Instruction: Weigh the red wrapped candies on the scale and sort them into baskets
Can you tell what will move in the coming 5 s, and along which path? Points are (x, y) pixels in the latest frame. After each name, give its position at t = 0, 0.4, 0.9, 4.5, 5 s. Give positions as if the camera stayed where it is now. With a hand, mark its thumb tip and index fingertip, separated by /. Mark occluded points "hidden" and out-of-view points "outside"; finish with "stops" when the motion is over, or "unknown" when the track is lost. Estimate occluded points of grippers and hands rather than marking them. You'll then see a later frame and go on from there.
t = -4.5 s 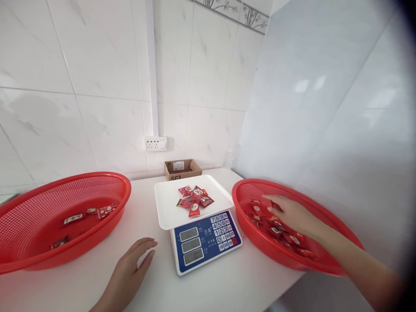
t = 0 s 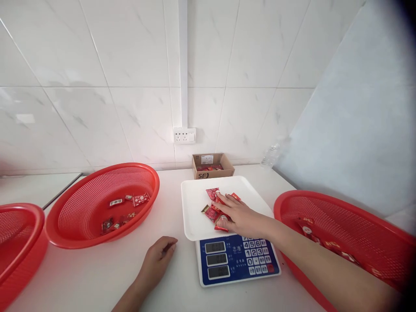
left hand: (173, 245)/(177, 244) (173, 245)/(177, 244) (174, 247)/(179, 247) outside/(137, 274) outside/(66, 276)
right hand: (214, 220)/(211, 201) (217, 218)/(216, 200) (230, 208)/(230, 195) unknown

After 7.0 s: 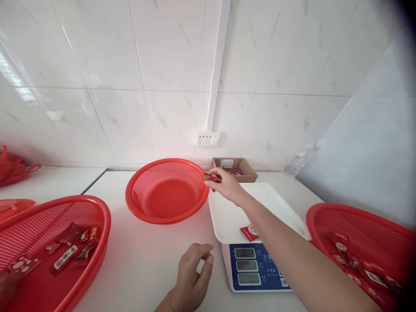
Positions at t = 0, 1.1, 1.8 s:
red plastic basket: (168, 190) (169, 191) (163, 203)
handful of red wrapped candies: (213, 178) (167, 211) (167, 211)
red candy with white label: (250, 232) (256, 221) (202, 195)
left hand: (209, 258)/(214, 249) (178, 227)/(176, 217) (186, 236)/(183, 221)
right hand: (206, 181)/(206, 175) (257, 222)/(249, 218) (212, 190)/(208, 174)

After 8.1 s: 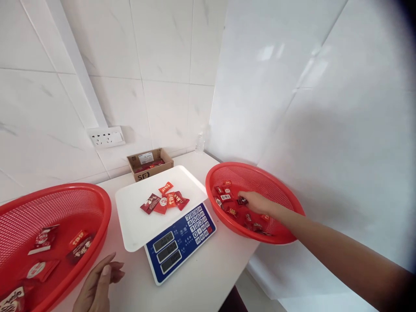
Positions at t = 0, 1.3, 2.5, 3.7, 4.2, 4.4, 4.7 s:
dark red wrapped candy: hidden (173, 182) (167, 193) stops
left hand: (107, 267)/(111, 256) (106, 270)/(117, 261) (107, 268)/(120, 262) (114, 265)/(118, 258) unknown

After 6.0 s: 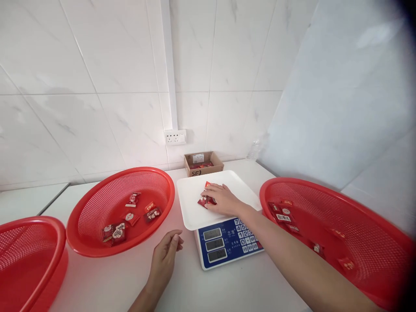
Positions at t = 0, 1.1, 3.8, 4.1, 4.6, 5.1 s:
red plastic basket: (27, 264) (27, 264) outside outside (104, 275) (119, 229)
red plastic basket: (122, 211) (122, 211) (116, 200) (97, 205) outside outside
left hand: (178, 235)/(182, 234) (182, 236)/(184, 237) (69, 251)/(90, 231) (73, 250)/(74, 237) (69, 225)/(70, 209) (108, 219)/(110, 207)
right hand: (204, 204)/(199, 195) (245, 282)/(241, 280) unknown

